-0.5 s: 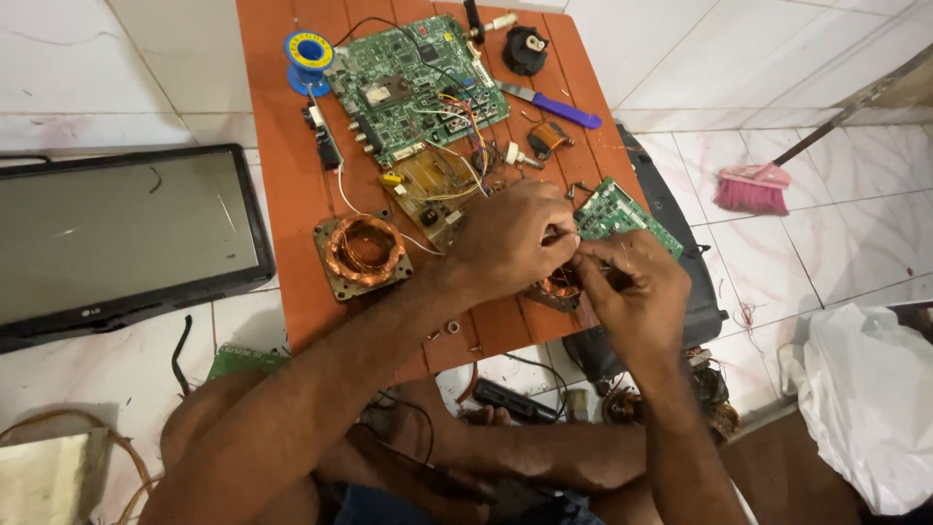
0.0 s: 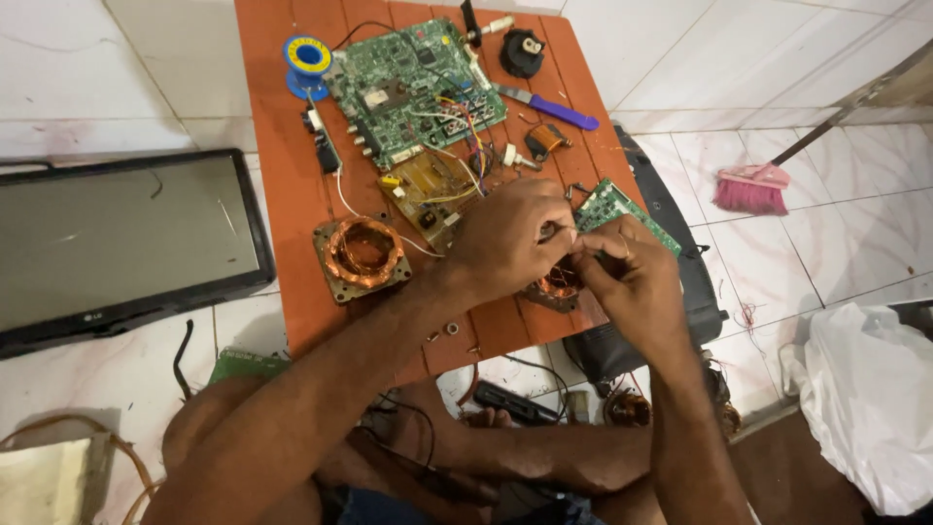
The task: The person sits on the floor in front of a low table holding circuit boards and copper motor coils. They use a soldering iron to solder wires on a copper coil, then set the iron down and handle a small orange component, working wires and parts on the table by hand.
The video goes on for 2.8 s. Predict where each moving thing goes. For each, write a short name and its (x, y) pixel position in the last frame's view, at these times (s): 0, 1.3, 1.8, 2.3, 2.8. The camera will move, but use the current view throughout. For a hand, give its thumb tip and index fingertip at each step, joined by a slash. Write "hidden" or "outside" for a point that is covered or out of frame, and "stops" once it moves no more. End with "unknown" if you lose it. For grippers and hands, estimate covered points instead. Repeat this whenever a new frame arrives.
short thin wire piece: (573, 242) (558, 209) (576, 198) (490, 144) hidden
left hand: (577, 229)/(545, 243) (554, 215)/(545, 221) (568, 203)/(558, 209) (474, 119)/(474, 125) (440, 203)/(444, 216)
right hand: (577, 258)/(571, 246) (804, 427)/(782, 417) (824, 422)/(808, 415) unknown

